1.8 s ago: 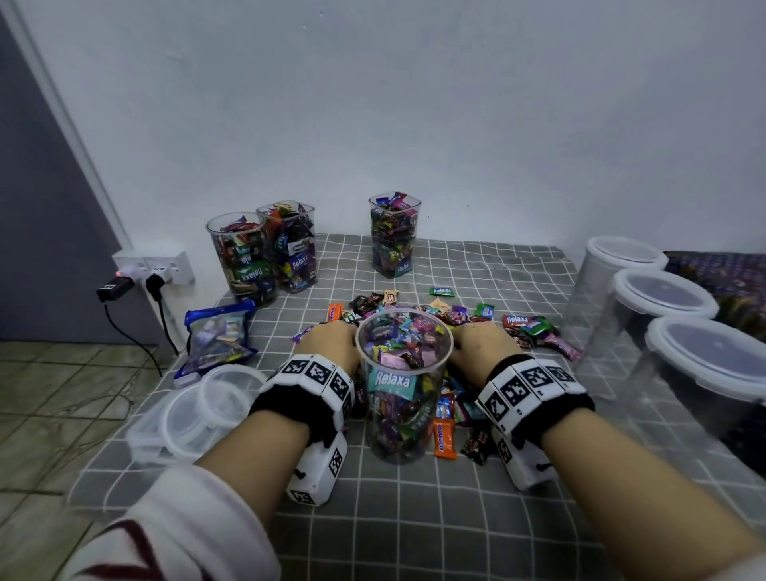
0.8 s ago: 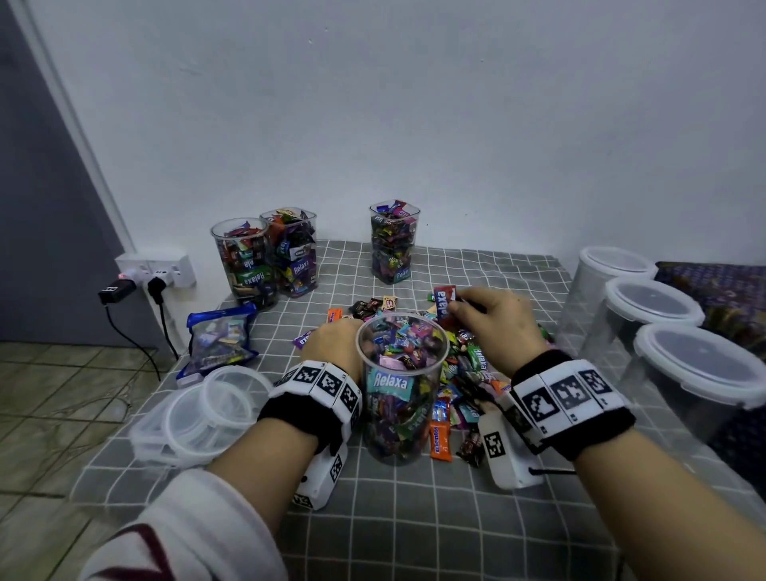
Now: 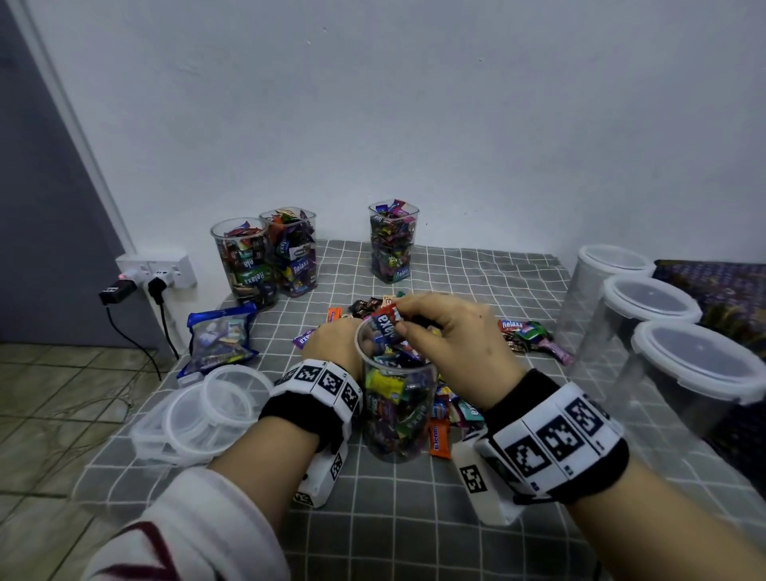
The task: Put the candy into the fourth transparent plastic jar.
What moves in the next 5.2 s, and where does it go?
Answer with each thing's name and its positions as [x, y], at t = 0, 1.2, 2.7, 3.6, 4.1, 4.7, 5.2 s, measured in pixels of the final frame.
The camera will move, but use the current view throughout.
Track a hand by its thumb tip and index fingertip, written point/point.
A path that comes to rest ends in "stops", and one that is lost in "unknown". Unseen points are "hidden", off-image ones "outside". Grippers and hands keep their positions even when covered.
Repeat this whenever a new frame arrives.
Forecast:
handful of candy with red Relaxa wrapper: hidden hidden hidden hidden hidden [456, 333] [416, 324]
left hand: [365, 334]/[359, 340] [386, 300]/[395, 295] [370, 399]/[367, 321] [362, 362]/[351, 361] [360, 350]/[350, 349] [364, 348]/[361, 343] [361, 345]/[357, 345]
right hand: [400, 322]/[387, 310] [382, 388]/[412, 308] [437, 420]/[434, 328] [430, 378]/[426, 371] [438, 368]/[428, 362] [453, 337]/[442, 322] [404, 328]/[390, 306]

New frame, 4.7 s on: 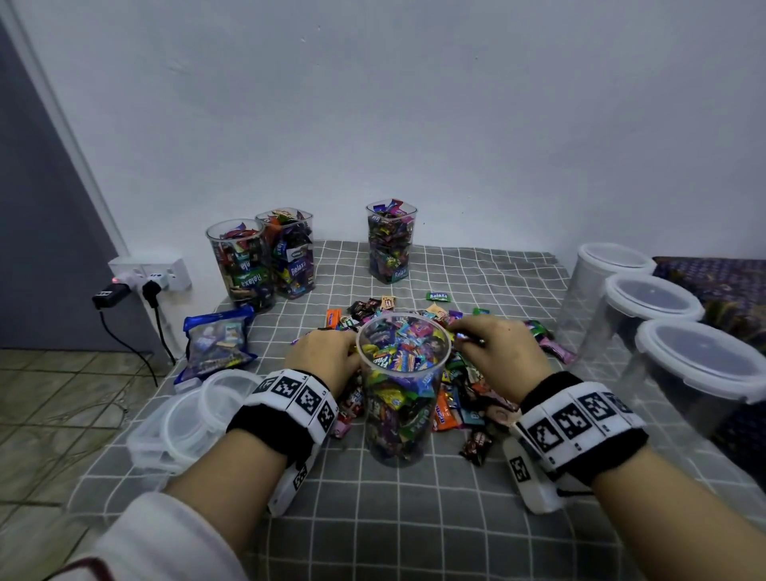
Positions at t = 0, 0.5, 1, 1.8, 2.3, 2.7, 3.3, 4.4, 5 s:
handful of candy with red Relaxa wrapper: [457, 334] [418, 326] [410, 362] stops
handful of candy with yellow wrapper: hidden hidden hidden [402, 312] [389, 348] stops
left hand: [365, 350]/[362, 345] [362, 347]/[357, 347] [369, 345]/[370, 339] [417, 320]/[423, 299] [402, 305]/[413, 281] [315, 305]/[319, 301] [369, 360]/[337, 378] [361, 373]/[357, 373] [355, 358]/[350, 361]
right hand: [455, 338]/[443, 323] [406, 331]/[391, 309] [387, 388]/[414, 294] [386, 385]/[410, 312] [385, 386]/[414, 311] [421, 399]/[421, 308] [480, 411]/[493, 407] [447, 400]/[433, 366] [454, 378]/[439, 367]

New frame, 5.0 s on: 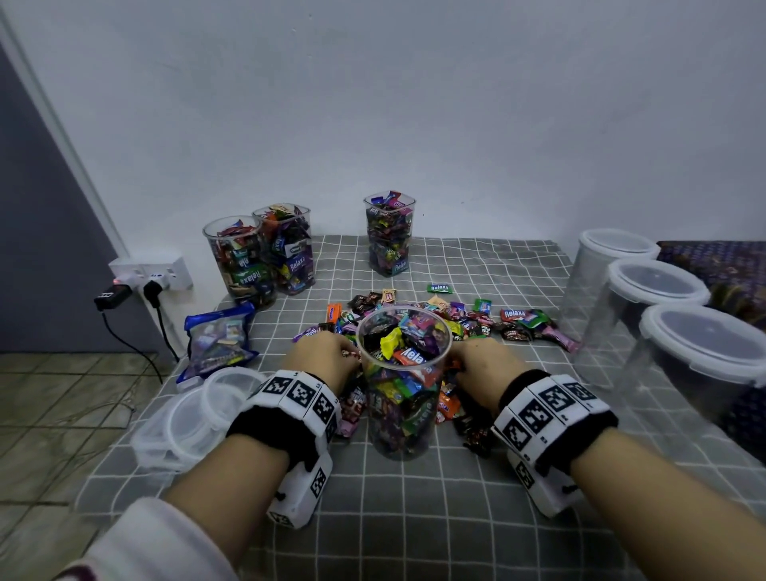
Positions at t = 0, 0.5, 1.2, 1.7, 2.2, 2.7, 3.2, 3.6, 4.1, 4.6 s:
handful of candy with orange and purple wrappers: hidden [460, 345] [430, 300] [395, 346] [395, 346] hidden hidden hidden hidden hidden
handful of candy with green wrapper: hidden [352, 345] [332, 307] [343, 279] [399, 289] [395, 345] stops
left hand: [356, 351]/[352, 354] [364, 342]/[363, 344] [343, 317]/[345, 310] [357, 286]/[361, 277] [413, 301]/[420, 287] [423, 309]/[427, 299] [352, 281]/[368, 277] [370, 380]/[362, 330] [360, 371]/[358, 353] [352, 358]/[345, 357]
right hand: [456, 368]/[441, 359] [463, 347]/[445, 337] [442, 292]/[419, 281] [422, 308]/[406, 289] [395, 380]/[410, 311] [390, 381]/[409, 309] [426, 403]/[428, 323] [438, 407]/[441, 325] [431, 409]/[426, 343] [434, 397]/[428, 356]

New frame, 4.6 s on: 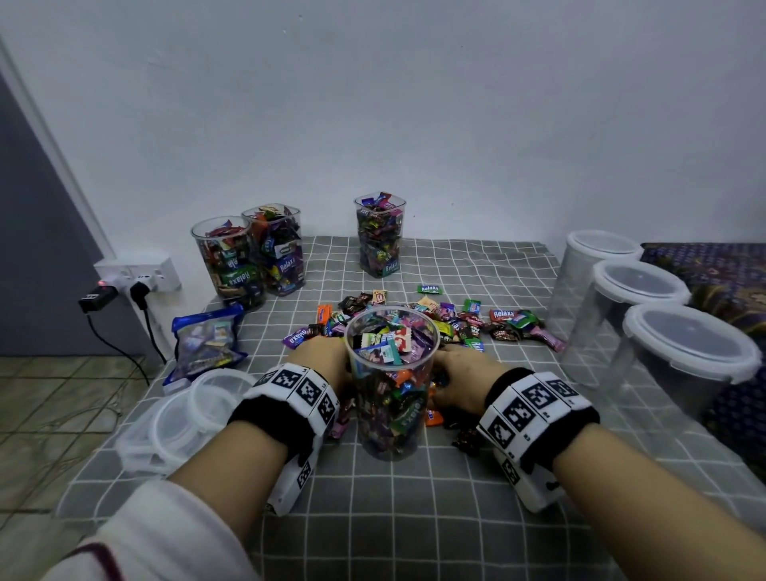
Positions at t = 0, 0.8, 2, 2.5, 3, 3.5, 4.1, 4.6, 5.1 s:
handful of candy with yellow and red wrappers: hidden hidden [388, 311] [403, 347] [403, 347] [403, 347] [403, 347] [406, 366] [416, 348]
handful of candy with dark wrappers: hidden hidden hidden [326, 320] [382, 314] [385, 323] [380, 331] [376, 337] [371, 331]
left hand: [342, 360]/[335, 358] [335, 348]/[337, 352] [337, 342]/[342, 337] [313, 320]/[320, 320] [374, 300]/[387, 288] [394, 317]/[408, 310] [420, 331]/[432, 314] [415, 367]/[357, 285] [424, 385]/[372, 302]
right hand: [424, 398]/[418, 357] [448, 360]/[438, 362] [400, 296]/[391, 299] [407, 321]/[410, 277] [388, 383]/[414, 293] [395, 385]/[401, 320] [389, 385]/[394, 320] [445, 410]/[471, 353] [502, 427]/[503, 379]

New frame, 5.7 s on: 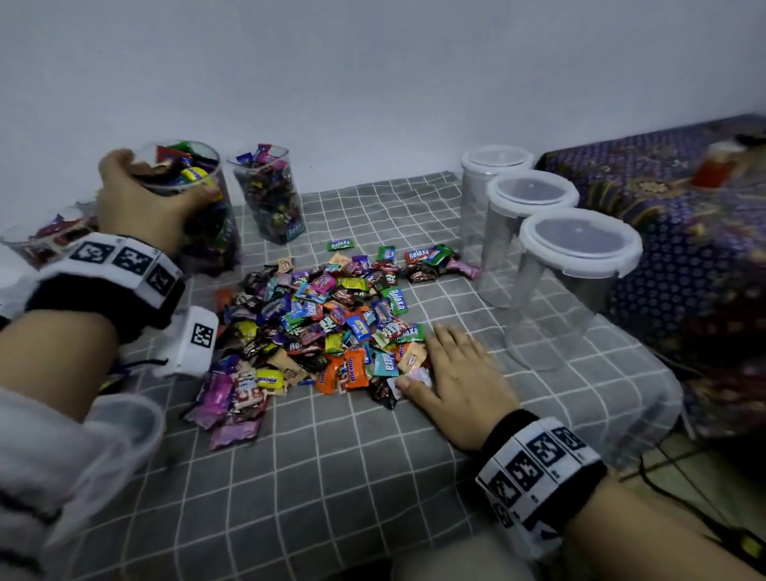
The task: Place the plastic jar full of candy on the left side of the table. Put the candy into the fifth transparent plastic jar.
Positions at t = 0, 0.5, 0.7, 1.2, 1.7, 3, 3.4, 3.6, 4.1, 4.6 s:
clear plastic jar of candy: [191, 206] [196, 232] [197, 237] [191, 234] stops
empty clear plastic jar: [478, 210] [478, 210] [478, 210] [478, 210] [478, 210] [351, 222] [308, 352] [300, 384] [290, 404] [286, 374]
round translucent jar lid: [497, 159] [497, 159] [497, 159] [497, 159] [497, 159] [333, 136] [294, 261] [287, 302] [274, 327] [258, 307]
right hand: [399, 374]/[424, 321] [393, 375]/[425, 323] [401, 371]/[424, 322] [420, 370]/[428, 324] [414, 372]/[438, 324] [415, 368]/[432, 325] [423, 377]/[434, 326] [414, 383]/[431, 326] [374, 325]/[379, 272] [294, 341]/[282, 288]

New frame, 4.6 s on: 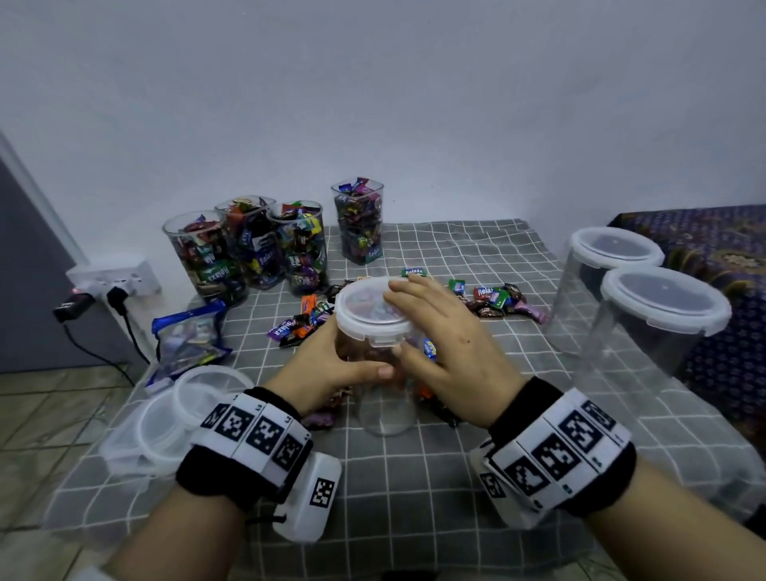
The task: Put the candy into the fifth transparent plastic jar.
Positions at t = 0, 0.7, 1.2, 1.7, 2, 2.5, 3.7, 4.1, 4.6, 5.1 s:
round translucent jar lid: [379, 307] [376, 311] [374, 309] [405, 234] [375, 229] [227, 298] [212, 382] stops
left hand: [392, 373]/[383, 309] [396, 375]/[383, 310] [398, 384]/[381, 313] [398, 387]/[380, 307] [337, 295]/[307, 221] [209, 289]/[221, 279] [295, 356]/[305, 321] [333, 420]/[331, 332] [346, 371]/[346, 346] [347, 347]/[347, 343]
right hand: [394, 342]/[384, 297] [386, 340]/[386, 300] [390, 317]/[385, 294] [449, 198]/[423, 226] [427, 189]/[398, 218] [352, 321]/[401, 236] [398, 398]/[396, 302] [455, 423]/[430, 326] [437, 390]/[412, 330] [443, 351]/[430, 343]

